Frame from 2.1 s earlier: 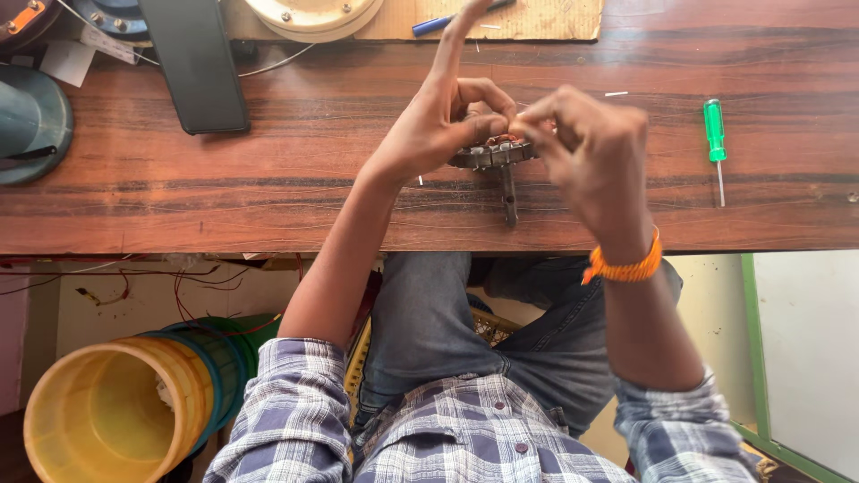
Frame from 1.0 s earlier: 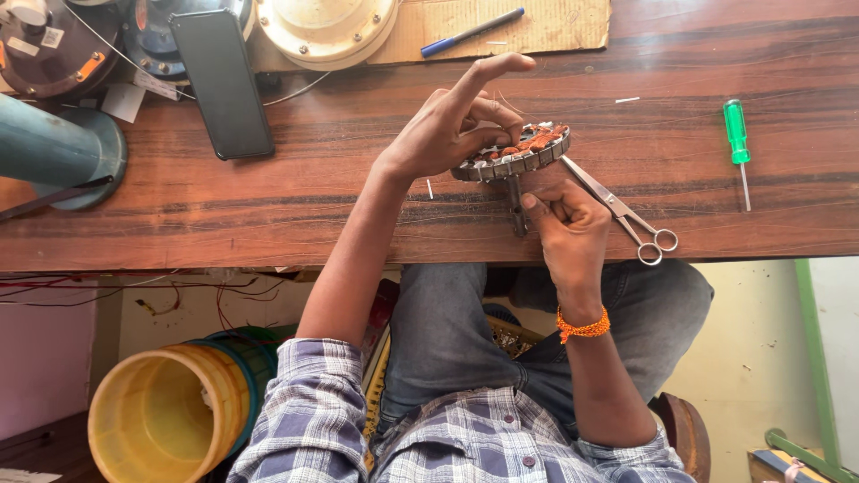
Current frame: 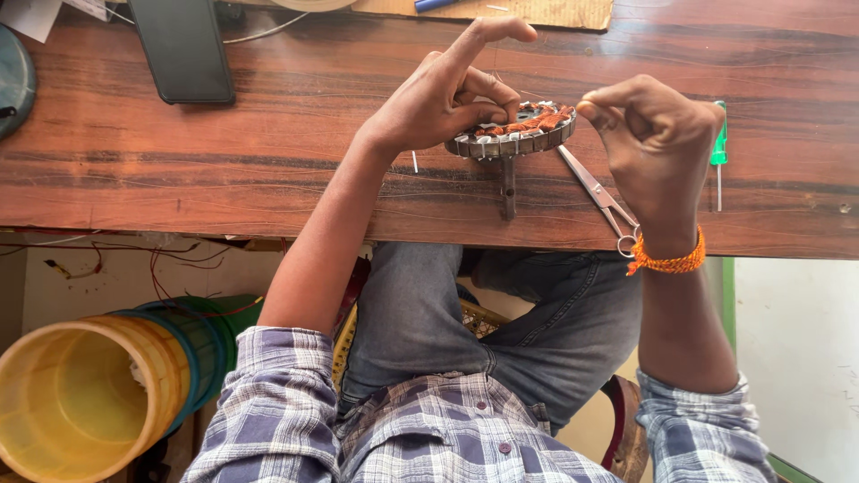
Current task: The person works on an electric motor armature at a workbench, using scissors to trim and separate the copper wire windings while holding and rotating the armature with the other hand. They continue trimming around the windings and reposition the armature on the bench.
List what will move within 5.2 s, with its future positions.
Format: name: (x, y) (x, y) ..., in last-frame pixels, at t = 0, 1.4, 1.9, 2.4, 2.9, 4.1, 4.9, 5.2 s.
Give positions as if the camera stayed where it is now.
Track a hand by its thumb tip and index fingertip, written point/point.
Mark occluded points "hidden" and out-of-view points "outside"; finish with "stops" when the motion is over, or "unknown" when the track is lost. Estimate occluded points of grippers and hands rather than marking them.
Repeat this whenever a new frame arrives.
left hand: (497, 114)/(525, 28) (504, 94)/(453, 17) (525, 120)/(475, 10) (515, 135)/(490, 17) (516, 137)/(525, 39) (496, 74)/(488, 91) (507, 37)/(498, 35) (543, 180)/(546, 118)
right hand: (585, 100)/(593, 104) (520, 86)/(524, 82) (517, 82)/(518, 78) (559, 145)/(571, 142) (536, 190)/(545, 197) (529, 228)/(531, 237) (550, 224)/(535, 230) (541, 222)/(528, 225)

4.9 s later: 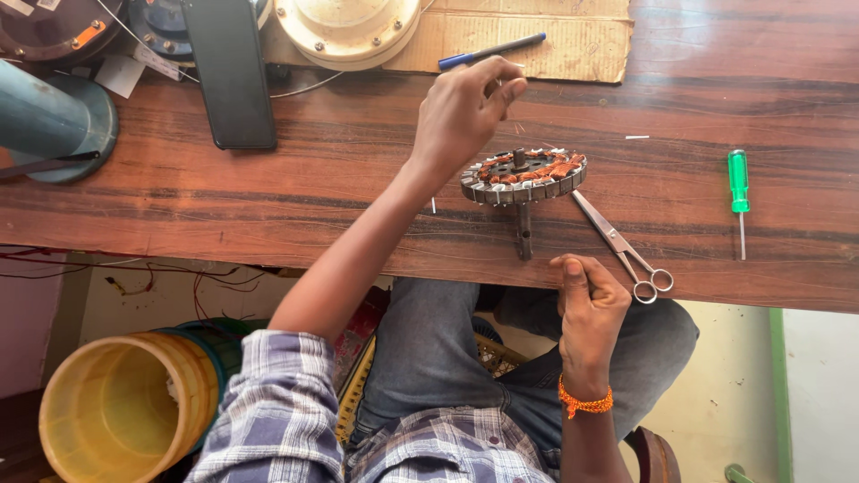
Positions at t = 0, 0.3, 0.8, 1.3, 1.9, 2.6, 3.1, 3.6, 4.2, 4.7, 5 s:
motor armature with copper windings: (523, 178) (544, 181) (523, 185) (515, 185) (524, 186) (521, 180) (529, 173) (535, 177) (535, 178) (524, 178) (526, 172)
left hand: (527, 86)/(519, 83) (558, 219)/(559, 163) (516, 212)/(534, 179) (512, 208)/(518, 166) (520, 210)/(524, 174) (536, 161)/(495, 62) (523, 171)/(508, 58) (539, 214)/(548, 143) (529, 200)/(534, 166) (530, 165)/(507, 57) (518, 177)/(527, 73)
right hand: (570, 260)/(555, 265) (561, 257)/(549, 260) (609, 285)/(604, 273) (496, 225)/(498, 222) (561, 208)/(569, 213) (534, 139)/(545, 139) (518, 199)/(530, 200) (553, 223)/(557, 221) (575, 146)/(580, 148) (544, 121)/(551, 121) (522, 194)/(533, 193)

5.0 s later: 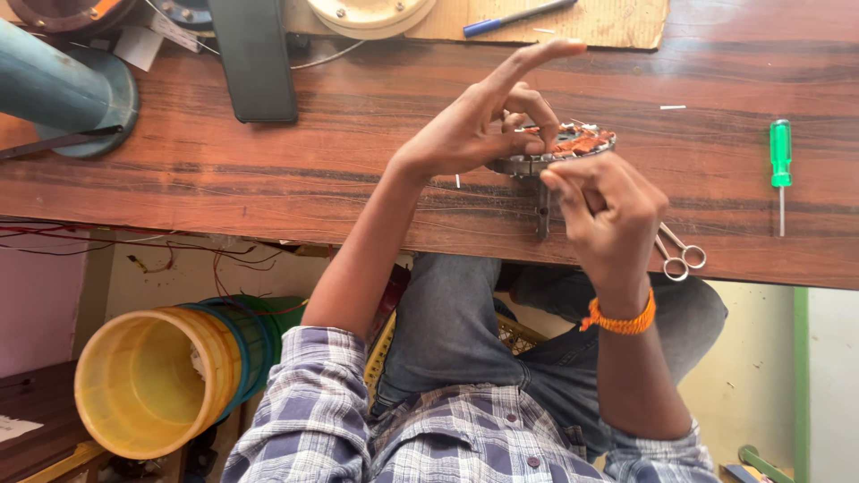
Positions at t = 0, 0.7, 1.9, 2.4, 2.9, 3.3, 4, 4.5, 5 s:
motor armature with copper windings: (553, 150) (564, 162) (561, 158) (574, 164) (565, 169) (557, 171) (572, 167) (565, 167) (555, 170)
left hand: (546, 155)/(561, 43) (566, 182)/(573, 150) (558, 155)/(565, 50) (582, 187)/(595, 147) (581, 188)/(579, 156) (574, 159)/(562, 47) (580, 211)/(598, 141) (563, 189)/(577, 156) (572, 160)/(542, 44)
right hand: (550, 173)/(562, 172) (633, 174)/(644, 178) (562, 182)/(573, 187) (623, 191)/(626, 195) (606, 137)/(608, 136) (582, 118)/(584, 116) (588, 202)/(588, 205) (626, 153)/(638, 153) (584, 121)/(585, 116)

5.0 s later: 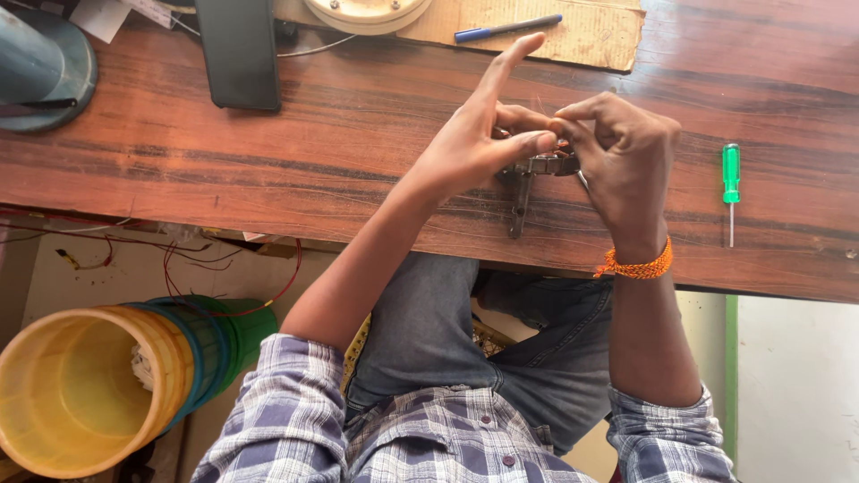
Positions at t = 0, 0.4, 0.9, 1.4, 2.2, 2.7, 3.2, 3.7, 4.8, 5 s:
motor armature with copper windings: (534, 161) (525, 161) (540, 163) (544, 168) (545, 172) (535, 178) (541, 173) (554, 181) (529, 182) (520, 179)
left hand: (552, 150)/(526, 41) (541, 154)/(544, 32) (522, 154)/(550, 57) (545, 201)/(572, 134) (553, 190)/(550, 158) (561, 175)/(547, 38) (538, 170)/(550, 80) (558, 205)/(569, 157) (536, 167)/(518, 48) (533, 170)/(514, 49)
right hand: (562, 115)/(564, 111) (537, 167)/(550, 167) (517, 199)/(527, 198) (563, 204)/(565, 203) (568, 131)/(582, 140) (562, 117)/(571, 117) (535, 204)/(545, 215) (583, 202)/(588, 207) (539, 128)/(558, 139) (526, 181)/(544, 184)

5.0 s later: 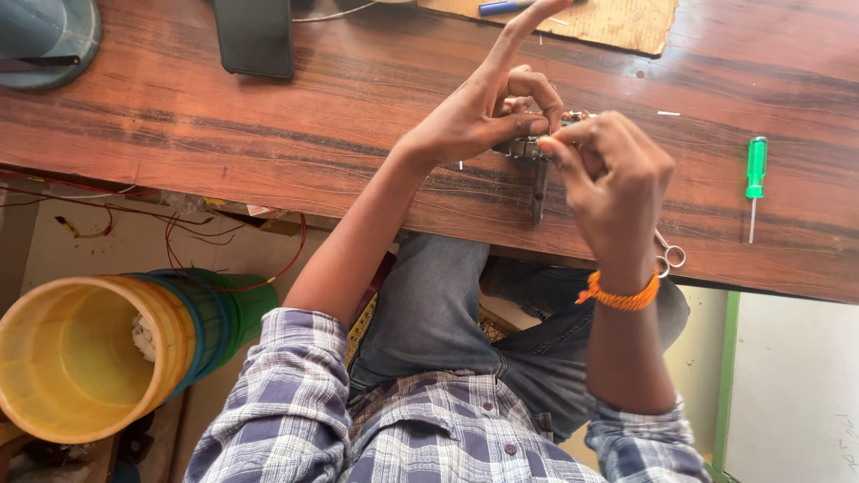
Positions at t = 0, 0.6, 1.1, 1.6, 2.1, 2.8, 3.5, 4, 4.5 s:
motor armature with copper windings: (540, 140) (549, 135) (548, 133) (557, 134) (542, 127) (552, 135) (554, 138) (555, 143) (552, 137)
left hand: (554, 130)/outside (541, 128)/(552, 42) (530, 128)/(547, 63) (553, 165)/(559, 83) (530, 148)/(536, 103) (538, 161)/(542, 121) (543, 161)/(558, 124) (555, 165)/(570, 121) (568, 112)/outside
right hand: (547, 141)/(565, 145) (527, 164)/(535, 174) (530, 163)/(534, 162) (520, 180)/(527, 187) (532, 170)/(527, 172) (518, 179)/(520, 181) (584, 179)/(584, 177) (588, 97)/(594, 105) (577, 81)/(596, 90)

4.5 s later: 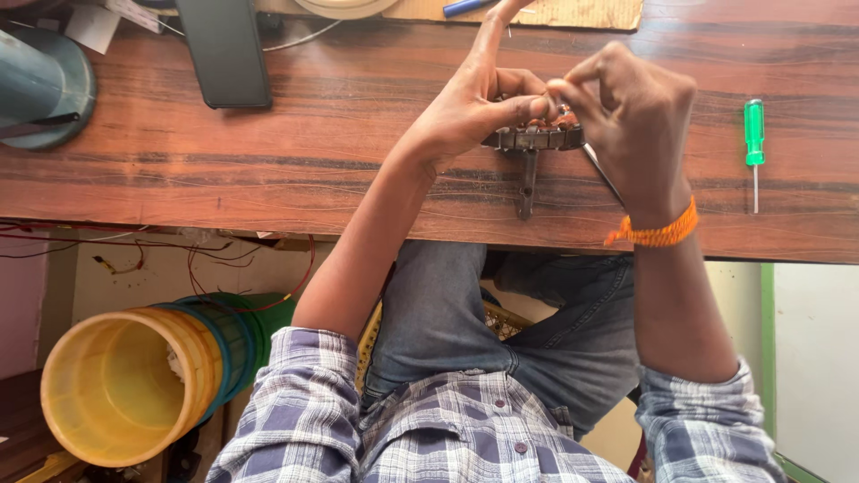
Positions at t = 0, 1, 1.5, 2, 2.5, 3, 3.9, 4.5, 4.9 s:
motor armature with copper windings: (537, 134) (540, 127) (553, 132) (554, 130) (538, 131) (550, 125) (558, 132) (544, 130) (550, 128)
left hand: (548, 109)/outside (528, 116)/(551, 37) (554, 159)/(566, 120) (559, 152)/(561, 117) (548, 123)/outside (547, 147)/(573, 74) (572, 155)/(567, 117) (552, 125)/(557, 2) (559, 167)/(576, 85)
right hand: (555, 75)/(576, 81) (510, 180)/(513, 183) (615, 151)/(625, 154) (591, 68)/(595, 69) (557, 85)/(566, 87) (537, 175)/(544, 181) (596, 86)/(600, 92) (551, 135)/(561, 137) (550, 180)/(554, 178)

